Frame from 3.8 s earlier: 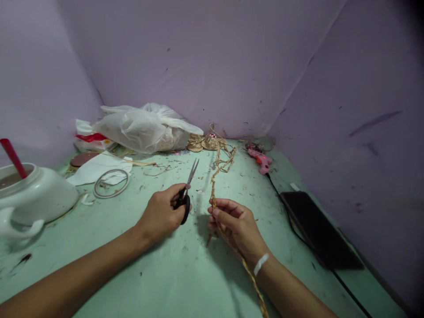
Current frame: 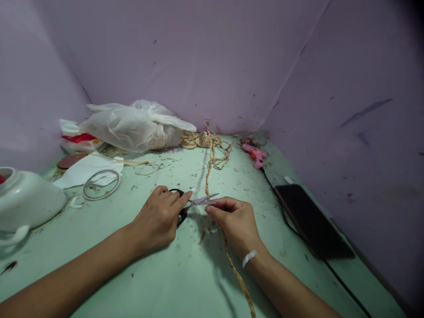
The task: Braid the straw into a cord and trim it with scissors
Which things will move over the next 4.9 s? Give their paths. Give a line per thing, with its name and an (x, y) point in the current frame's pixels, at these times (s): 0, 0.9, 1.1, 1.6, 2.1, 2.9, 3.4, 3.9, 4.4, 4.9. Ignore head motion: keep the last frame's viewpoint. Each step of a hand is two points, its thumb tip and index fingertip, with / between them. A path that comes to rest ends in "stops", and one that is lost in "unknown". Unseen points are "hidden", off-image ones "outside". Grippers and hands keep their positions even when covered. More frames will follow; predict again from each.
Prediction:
black-handled scissors: (192, 203) (181, 188) (181, 189) (191, 201) (193, 207) (194, 211) (196, 212) (195, 212) (181, 191) (181, 197)
braided straw cord: (208, 198) (209, 198) (212, 198) (206, 197) (203, 199) (207, 197) (207, 197) (209, 198) (206, 201) (205, 190)
left hand: (176, 211)/(192, 194) (175, 202)/(181, 188) (175, 204)/(183, 190) (176, 216)/(190, 194) (180, 223)/(192, 205) (181, 227)/(196, 206) (183, 230)/(197, 207) (182, 227)/(196, 207) (179, 207)/(184, 197) (180, 213)/(184, 199)
right hand: (206, 206)/(208, 207) (204, 206)/(204, 196) (212, 193)/(206, 195) (203, 204)/(205, 198) (200, 210)/(202, 206) (204, 213)/(205, 213) (205, 216)/(204, 212) (207, 214)/(207, 214) (204, 207)/(205, 202) (201, 198)/(201, 200)

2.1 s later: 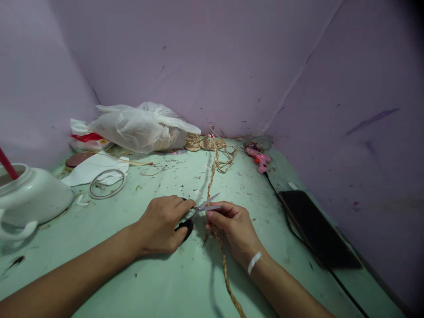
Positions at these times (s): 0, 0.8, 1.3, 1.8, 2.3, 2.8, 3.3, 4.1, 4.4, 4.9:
black-handled scissors: (197, 209) (199, 213) (200, 215) (199, 215) (186, 193) (185, 199) (187, 201) (191, 203) (194, 208) (197, 210)
braided straw cord: (208, 201) (212, 200) (212, 200) (213, 200) (211, 203) (210, 192) (213, 196) (218, 202) (217, 204) (215, 208)
left hand: (184, 225)/(196, 208) (185, 229)/(200, 208) (187, 232)/(201, 209) (186, 229)/(200, 209) (183, 209)/(189, 199) (184, 214)/(189, 201) unknown
right hand: (205, 212)/(207, 209) (209, 215)/(210, 216) (210, 218)/(209, 214) (212, 216)/(212, 217) (209, 210)/(210, 205) (207, 201)/(205, 203) unknown

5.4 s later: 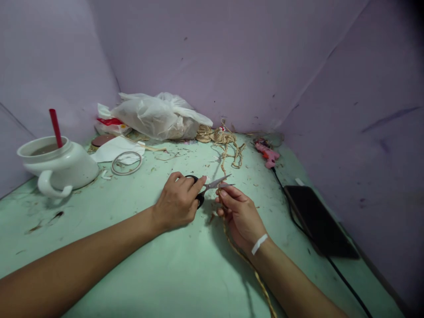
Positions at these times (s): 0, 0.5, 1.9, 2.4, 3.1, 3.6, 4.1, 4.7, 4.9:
black-handled scissors: (205, 187) (204, 188) (197, 176) (207, 186) (205, 186) (207, 190) (206, 192) (190, 172) (191, 173)
braided straw cord: (219, 191) (219, 192) (205, 195) (216, 189) (220, 185) (219, 186) (219, 187) (215, 186) (216, 189)
left hand: (197, 197)/(206, 178) (194, 194)/(207, 179) (208, 187)/(205, 174) (191, 199)/(206, 183) (187, 193)/(206, 177) (187, 197)/(208, 180) (187, 197)/(206, 188) (200, 182)/(196, 176) (199, 186)/(196, 178)
right hand: (219, 191)/(220, 188) (218, 191)/(219, 185) (203, 203)/(197, 198) (213, 194)/(213, 192) (218, 192)/(218, 192) (218, 196)/(216, 194) (221, 195)/(218, 197) (211, 194)/(214, 194) (217, 187)/(213, 196)

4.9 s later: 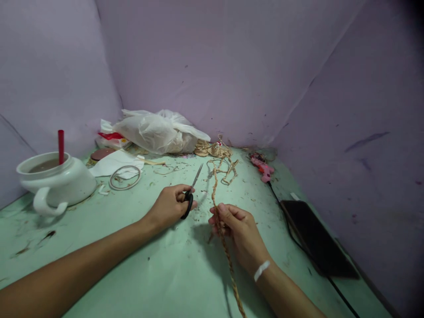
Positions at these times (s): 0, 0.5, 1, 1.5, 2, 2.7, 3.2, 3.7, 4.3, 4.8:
black-handled scissors: (191, 190) (185, 190) (172, 188) (168, 188) (168, 188) (168, 188) (174, 186) (178, 169) (197, 184) (204, 196)
braided straw cord: (215, 207) (210, 213) (206, 218) (212, 209) (209, 208) (217, 206) (219, 203) (218, 202) (217, 201) (223, 199)
left hand: (198, 203)/(195, 194) (181, 201)/(182, 196) (172, 191)/(168, 191) (223, 192)/(219, 198) (220, 192)/(216, 196) (214, 186)/(208, 197) (162, 195)/(171, 189) (179, 170)/(182, 170) (198, 194)/(200, 185) (192, 210)/(201, 200)
right hand: (216, 205)/(212, 214) (208, 217)/(209, 217) (203, 223)/(208, 223) (207, 216)/(206, 214) (204, 218)/(200, 216) (214, 208)/(213, 207) (216, 206)/(215, 204) (214, 205)/(213, 204) (214, 205)/(212, 206) (220, 204)/(220, 201)

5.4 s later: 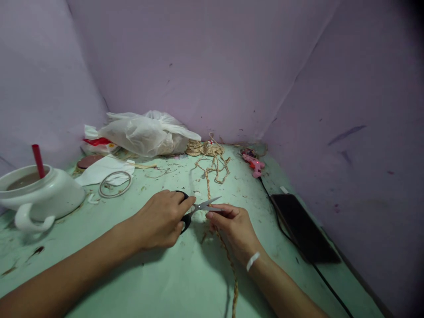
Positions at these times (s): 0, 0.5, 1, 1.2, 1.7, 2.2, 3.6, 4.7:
black-handled scissors: (195, 208) (195, 210) (196, 211) (183, 187) (186, 194) (183, 197) (178, 194) (194, 205)
braided straw cord: (209, 203) (211, 207) (215, 203) (208, 203) (203, 210) (197, 217) (188, 220) (209, 200)
left hand: (178, 221)/(195, 202) (177, 221)/(196, 201) (181, 222)/(196, 213) (185, 204)/(187, 193) (193, 210)/(191, 196) (194, 204)/(191, 194) (192, 204)/(184, 192) (181, 219)/(195, 198)
right hand: (205, 214)/(205, 210) (207, 217)/(208, 213) (208, 214)/(212, 214) (211, 206)/(206, 207) (204, 223)/(200, 211) (196, 237)/(195, 226) (183, 234)/(190, 229) (208, 209)/(205, 206)

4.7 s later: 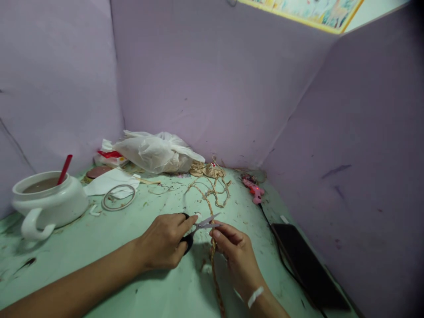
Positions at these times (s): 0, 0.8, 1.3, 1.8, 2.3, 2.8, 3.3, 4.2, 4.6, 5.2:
black-handled scissors: (197, 226) (186, 211) (196, 226) (197, 228) (187, 210) (180, 207) (182, 201) (186, 211) (197, 228) (196, 230)
braided straw cord: (213, 223) (212, 225) (213, 228) (213, 227) (212, 229) (189, 240) (184, 241) (212, 222) (212, 223) (207, 224)
left hand: (182, 240)/(198, 219) (187, 225)/(193, 213) (185, 243)/(198, 220) (183, 239)/(198, 218) (189, 225)/(192, 211) (190, 213)/(187, 207) (189, 214)/(187, 202) (182, 228)/(190, 216) (181, 243)/(197, 220) (179, 243)/(195, 220)
right hand: (211, 232)/(209, 228) (210, 231)/(207, 225) (212, 232)/(212, 225) (211, 234)/(208, 231) (210, 235)/(208, 228) (199, 265)/(188, 257) (189, 261)/(184, 256) (211, 227)/(210, 227) (213, 228)/(211, 227) (209, 234)/(205, 229)

